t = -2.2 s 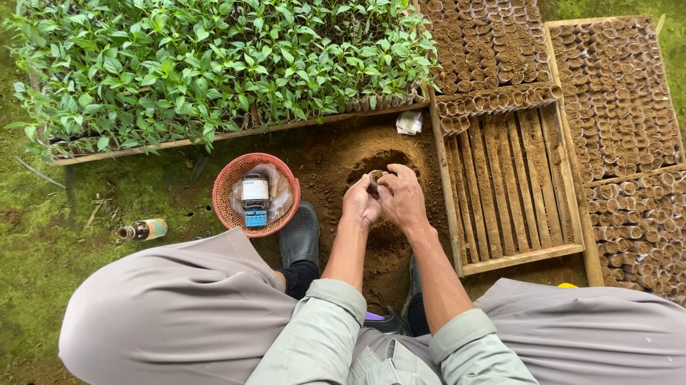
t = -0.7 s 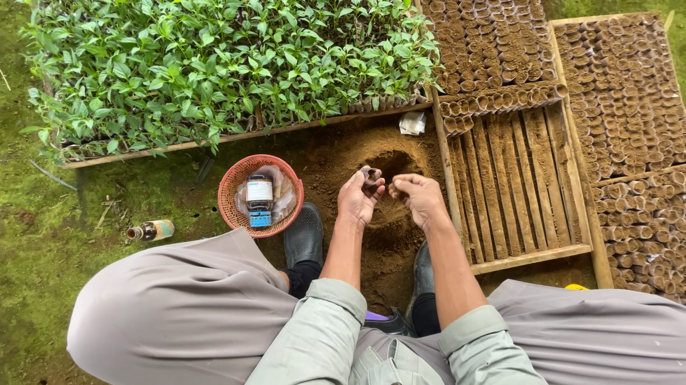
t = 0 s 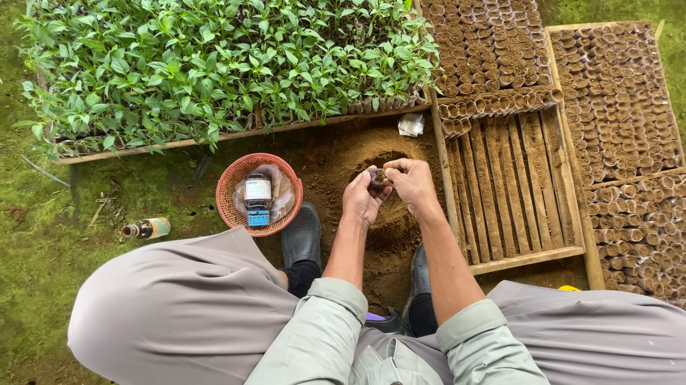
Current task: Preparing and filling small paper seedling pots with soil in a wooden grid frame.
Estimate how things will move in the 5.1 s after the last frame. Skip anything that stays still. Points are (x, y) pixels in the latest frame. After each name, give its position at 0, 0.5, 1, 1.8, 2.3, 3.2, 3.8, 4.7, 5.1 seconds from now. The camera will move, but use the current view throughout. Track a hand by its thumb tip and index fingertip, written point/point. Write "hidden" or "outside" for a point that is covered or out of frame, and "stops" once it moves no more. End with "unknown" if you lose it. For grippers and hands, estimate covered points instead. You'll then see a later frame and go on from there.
right hand: (388, 172)/(385, 166) (390, 176)/(383, 166) (382, 183)/(378, 179) (391, 180)/(390, 172) (377, 207)/(378, 204) (383, 172)/(379, 164) (379, 182)/(374, 177) (393, 172)/(398, 168) (374, 212)/(375, 200)

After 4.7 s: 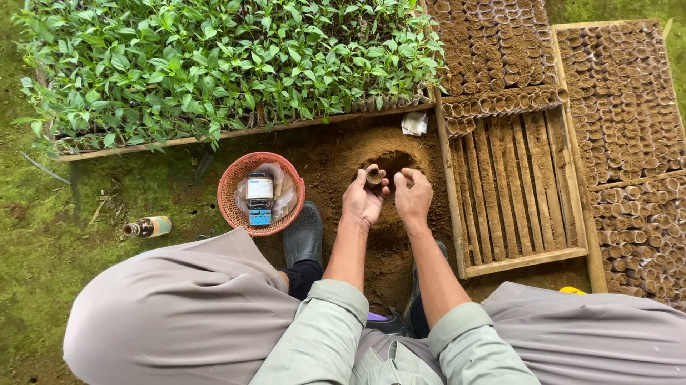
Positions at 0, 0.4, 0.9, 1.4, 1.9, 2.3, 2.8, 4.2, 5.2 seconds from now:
small soil-filled seedling pot: (373, 178) (371, 177) (374, 178) (379, 178) (379, 180) (381, 176) (390, 175) (478, 114) (472, 119)
left hand: (358, 169)/(373, 165) (356, 170)/(369, 168) (359, 169)/(371, 165) (363, 169)/(374, 165) (367, 168)/(378, 164) (365, 166)/(378, 162) (376, 166)/(388, 160) (453, 134)/(463, 114) (444, 139)/(453, 117)
right hand: (397, 174)/(402, 170) (376, 214)/(377, 202) (396, 183)/(399, 174) (390, 174)/(383, 166) (380, 174)/(387, 169) (393, 168)/(395, 171) (391, 172)/(396, 165) (477, 114)/(477, 108) (472, 116)/(472, 115)

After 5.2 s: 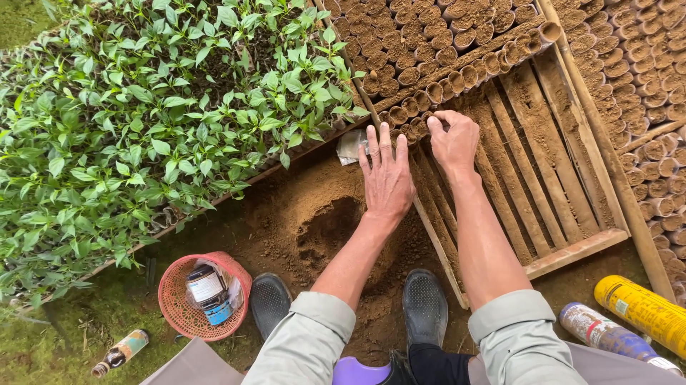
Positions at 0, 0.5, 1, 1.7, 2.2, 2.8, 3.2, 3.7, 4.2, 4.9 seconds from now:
small white seedling pot sleeve: hidden hidden (358, 146) (352, 209) (342, 232) (331, 246) (339, 244) (336, 250) (310, 256) (322, 250)
left hand: (398, 169)/(401, 138) (376, 176)/(377, 149) (335, 197)/(330, 183) (325, 214)/(349, 214) (342, 241)/(342, 239) (330, 258)/(332, 258) (336, 258)/(337, 263) (328, 259)/(330, 262) (302, 262)/(305, 262) (315, 255)/(316, 255)
right hand: (433, 119)/(434, 114) (439, 130)/(440, 121) (357, 147)/(364, 148) (364, 211)/(363, 217) (354, 235)/(354, 239) (334, 257)/(343, 244) (349, 241)/(350, 241) (343, 251)/(343, 249) (325, 254)/(335, 231) (344, 254)/(343, 249)

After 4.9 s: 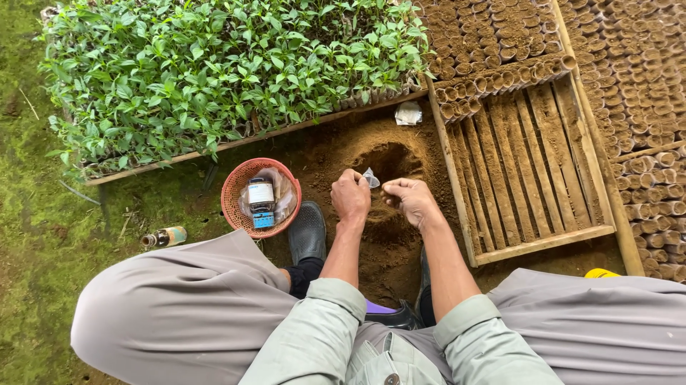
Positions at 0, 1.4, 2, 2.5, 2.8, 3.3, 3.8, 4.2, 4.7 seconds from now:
small white seedling pot sleeve: (370, 179) (387, 182) (385, 180) (379, 187) stops
left hand: (363, 181)/(364, 183) (383, 183)/(385, 183) (363, 183)/(371, 188) (369, 176)/(375, 170) stops
right hand: (386, 187)/(386, 184) (389, 180)/(390, 188) (388, 181)/(388, 183) (388, 182)/(389, 186) (390, 173)/(390, 172) (393, 180)/(387, 172) (392, 186)/(386, 174) (383, 199)/(382, 194) (382, 201)/(384, 196)

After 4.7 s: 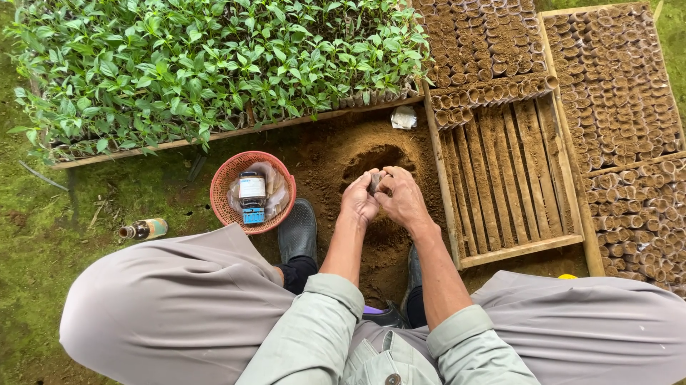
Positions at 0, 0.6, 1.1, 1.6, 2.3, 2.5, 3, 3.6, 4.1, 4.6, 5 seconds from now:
small white seedling pot sleeve: (375, 182) (372, 182) (362, 171) (361, 169) (367, 173) (370, 175) stops
left hand: (366, 172)/(372, 169) (361, 173)/(368, 173) (352, 161)/(364, 158) (351, 159)/(361, 154) (357, 162)/(365, 156) (358, 164)/(368, 161) (363, 165)/(371, 163) (358, 168)/(366, 165) (364, 168)/(370, 163) stops
right hand: (378, 198)/(380, 194) (381, 175)/(383, 171) (365, 201)/(368, 181) (376, 184)/(378, 187) (367, 175)/(371, 184) (371, 179)/(374, 184) (377, 187)/(377, 189) (388, 178)/(387, 173) (392, 174)/(388, 163) (391, 173)/(385, 165) (375, 177)/(377, 175)

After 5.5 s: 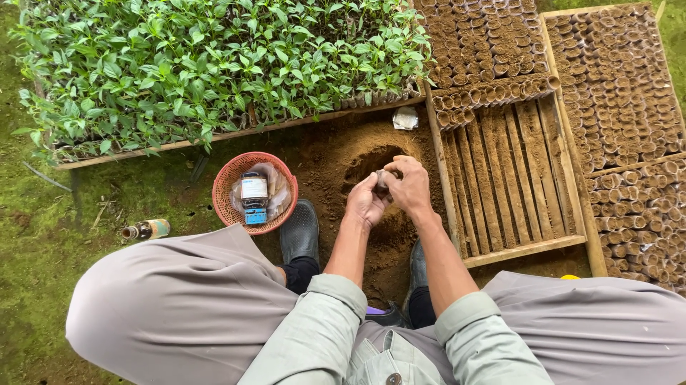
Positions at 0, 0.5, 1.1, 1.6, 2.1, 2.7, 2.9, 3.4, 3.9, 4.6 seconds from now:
small white seedling pot sleeve: (382, 181) (381, 177) (371, 174) (373, 169) (374, 173) (379, 176) (380, 177) (381, 175) (379, 174) (364, 174)
left hand: (373, 171)/(380, 170) (368, 171)/(379, 173) (360, 168)/(367, 169) (359, 163)/(371, 157) (361, 170)/(371, 162) (367, 170)/(375, 162) (368, 169)/(376, 162) (367, 170)/(375, 163) (366, 168)/(377, 163) (349, 168)/(361, 167)
right hand: (385, 176)/(386, 170) (383, 183)/(381, 176) (389, 182)/(391, 173) (369, 214)/(368, 191) (405, 174)/(404, 171) (396, 170)/(393, 163) (397, 170)/(393, 164) (398, 172)/(391, 163) (381, 185)/(377, 172) (379, 192)/(384, 176)

